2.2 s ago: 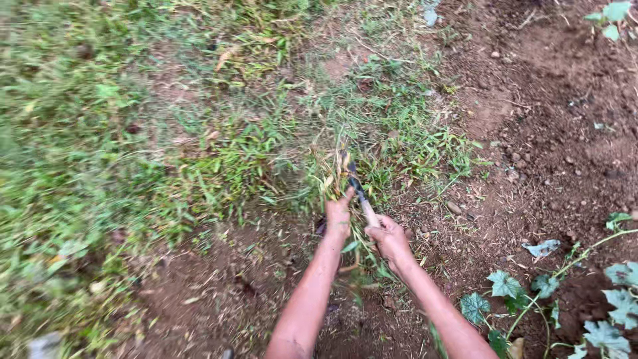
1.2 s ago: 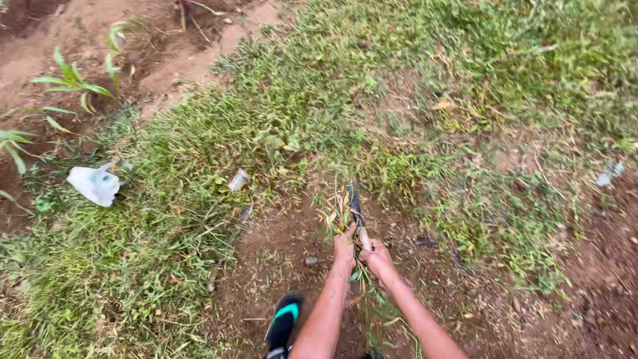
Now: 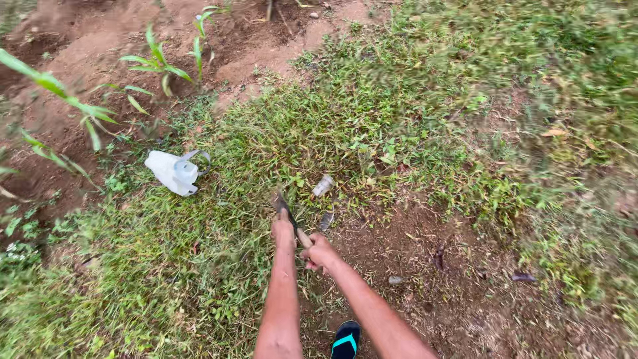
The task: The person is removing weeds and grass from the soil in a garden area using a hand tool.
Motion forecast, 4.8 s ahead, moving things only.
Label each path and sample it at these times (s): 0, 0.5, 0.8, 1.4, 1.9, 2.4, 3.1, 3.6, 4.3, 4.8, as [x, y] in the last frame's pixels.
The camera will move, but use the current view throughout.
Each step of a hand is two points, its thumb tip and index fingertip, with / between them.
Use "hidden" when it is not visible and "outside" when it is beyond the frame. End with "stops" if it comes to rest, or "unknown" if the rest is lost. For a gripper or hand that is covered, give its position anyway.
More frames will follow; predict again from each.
weeding knife with wooden handle: [294, 225] [321, 211] [350, 227] [407, 309] outside outside outside [533, 347] [563, 317] [613, 287]
white plastic bucket: hidden hidden outside outside outside outside outside [490, 339] [511, 325] [543, 312]
left hand: [286, 209]/[282, 211] [331, 213]/[324, 210] [361, 231]/[354, 221] [415, 319]/[411, 297] outside outside outside/[420, 343] [490, 331]/[474, 300] [542, 322]/[530, 295] [581, 284]/[566, 265]
right hand: [305, 253]/[305, 242] [330, 254]/[330, 242] [353, 269]/[353, 259] [393, 351]/[395, 347] outside outside outside outside/[513, 357] [545, 326]/[549, 322] [600, 301]/[601, 297]

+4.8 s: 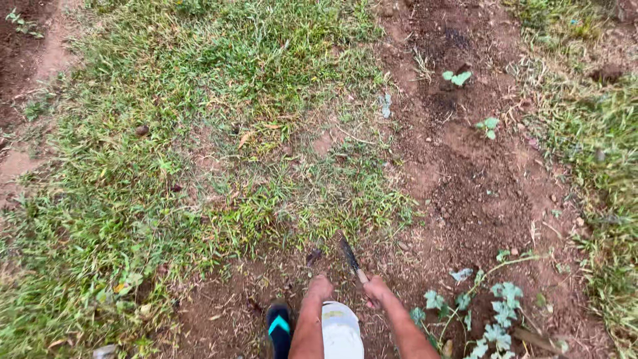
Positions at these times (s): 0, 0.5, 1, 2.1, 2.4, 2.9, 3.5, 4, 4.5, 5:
weeding knife with wooden handle: [356, 267] [344, 209] [367, 193] [421, 222] [419, 220] [404, 212] [416, 207] [399, 202] [438, 229] [412, 217]
white plastic bucket: [339, 331] [342, 287] hidden hidden hidden hidden hidden hidden hidden hidden
left hand: [340, 285]/[327, 273] [345, 221]/[341, 208] [362, 209]/[356, 195] [377, 202]/[388, 192] [382, 209]/[383, 210] [386, 205]/[384, 209] [381, 196]/[380, 199] [385, 193]/[382, 196] [390, 208]/[389, 211] [381, 207]/[381, 209]
right hand: [356, 290]/[357, 281] [348, 227]/[347, 224] [379, 205]/[379, 200] [436, 241]/[436, 234] [429, 234]/[428, 230] [415, 227]/[414, 223] [424, 220]/[423, 218] [407, 213]/[408, 208] [449, 241]/[447, 238] [425, 230]/[424, 229]

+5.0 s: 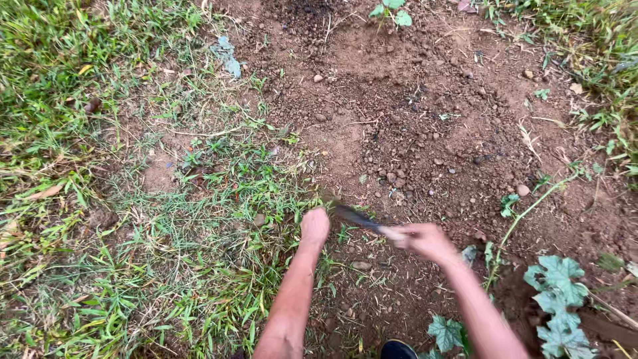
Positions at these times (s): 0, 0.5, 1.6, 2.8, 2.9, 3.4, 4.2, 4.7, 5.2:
weeding knife with wooden handle: [373, 226] [362, 229] [363, 228] [392, 231] [406, 223] [369, 234] [380, 216] [380, 210] [406, 202]
small tuft of green weeds: hidden hidden [317, 195] [290, 204] [285, 197] [302, 211] [278, 197] [309, 182] [351, 181]
left hand: [318, 216]/[320, 217] [317, 215]/[314, 209] [318, 201]/[320, 200] [301, 210]/[300, 207] [298, 203]/[295, 200] [303, 217]/[302, 221] [285, 195]/[282, 191] [311, 187]/[308, 188] [355, 186]/[348, 177]
right hand: [405, 245]/[401, 238] [393, 245]/[388, 236] [396, 248]/[391, 236] [421, 250]/[414, 241] [443, 248]/[436, 238] [392, 251]/[387, 240] [400, 239]/[397, 228] [402, 233]/[399, 223] [430, 231]/[430, 215]

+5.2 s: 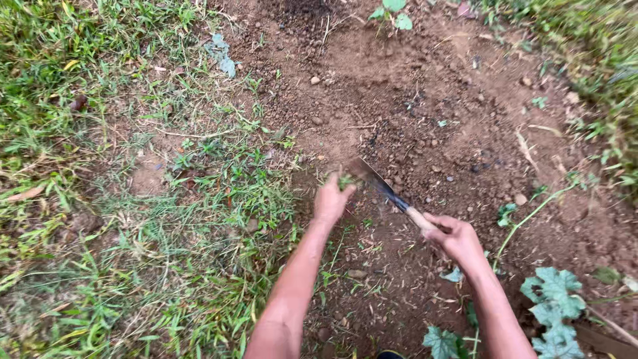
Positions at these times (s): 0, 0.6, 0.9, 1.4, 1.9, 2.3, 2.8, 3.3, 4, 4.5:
weeding knife with wooden handle: [400, 203] [405, 216] [406, 231] [379, 219] [370, 240] [360, 237] [309, 238] [295, 225] [404, 251] [406, 279]
small tuft of green weeds: [345, 182] [323, 188] [332, 186] [303, 188] [308, 207] [290, 199] [268, 215] [272, 218] [323, 239] [307, 234]
left hand: [349, 186]/[342, 178] [331, 188]/[324, 189] [342, 195]/[342, 193] [314, 189]/[305, 184] [310, 211]/[309, 211] [287, 210]/[289, 199] [262, 224]/[265, 223] [269, 232]/[271, 228] [311, 251]/[315, 248] [308, 249]/[305, 242]
right hand: [423, 233]/[423, 217] [431, 242]/[426, 230] [434, 253]/[429, 243] [414, 243]/[409, 231] [398, 257]/[396, 246] [380, 263]/[375, 245] [336, 261]/[331, 244] [324, 257]/[319, 240] [450, 282]/[439, 263] [428, 300]/[417, 282]

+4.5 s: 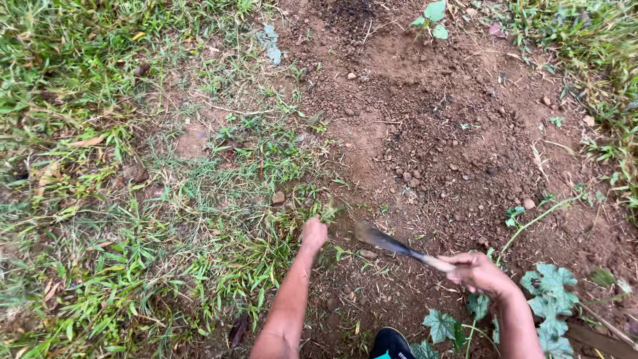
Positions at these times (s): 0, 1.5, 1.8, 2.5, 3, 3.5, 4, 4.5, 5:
weeding knife with wooden handle: [414, 254] [369, 247] [400, 249] [371, 249] [356, 260] [373, 254] [361, 253] [399, 229] [367, 243]
small tuft of green weeds: [324, 211] [308, 222] [305, 222] [291, 223] [291, 225] [287, 224] [291, 224] [309, 200] [335, 208]
left hand: [324, 224]/[320, 218] [309, 230]/[302, 222] [312, 227]/[301, 220] [299, 228]/[290, 223] [297, 221]/[292, 225] [297, 227]/[287, 230] [299, 225]/[288, 228] [309, 204]/[315, 199] [332, 218]/[329, 214]
right hand: [433, 273]/[424, 258] [402, 268]/[397, 257] [419, 269]/[412, 259] [395, 264]/[388, 254] [380, 277]/[372, 268] [400, 277]/[389, 259] [380, 270]/[371, 258] [422, 258]/[419, 241] [395, 263]/[389, 248]

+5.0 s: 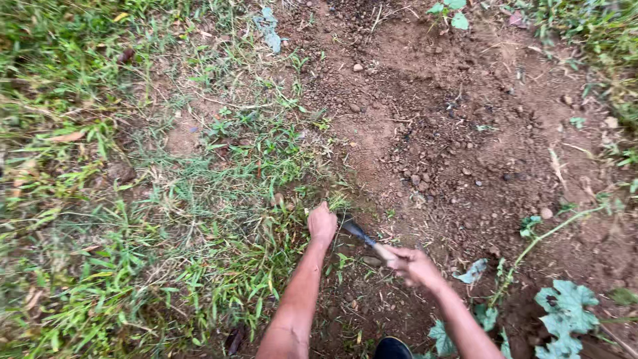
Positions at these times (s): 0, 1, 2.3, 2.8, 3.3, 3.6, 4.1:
weeding knife with wooden handle: [367, 240] [342, 215] [374, 219] [352, 205] [358, 210] [356, 211] [370, 212]
small tuft of green weeds: [334, 202] [294, 175] [278, 185] [365, 243] [382, 237] [334, 206] [286, 210]
left hand: [331, 212]/[328, 208] [301, 188]/[296, 182] [276, 193]/[281, 190] [361, 250]/[358, 249] [383, 250]/[386, 245] [327, 215]/[331, 220] [276, 215]/[275, 214]
right hand: [396, 262]/[389, 246] [376, 240]/[373, 228] [394, 236]/[392, 226] [355, 210]/[376, 209] [362, 213]/[378, 212] [366, 217]/[379, 217] [383, 221]/[393, 218]

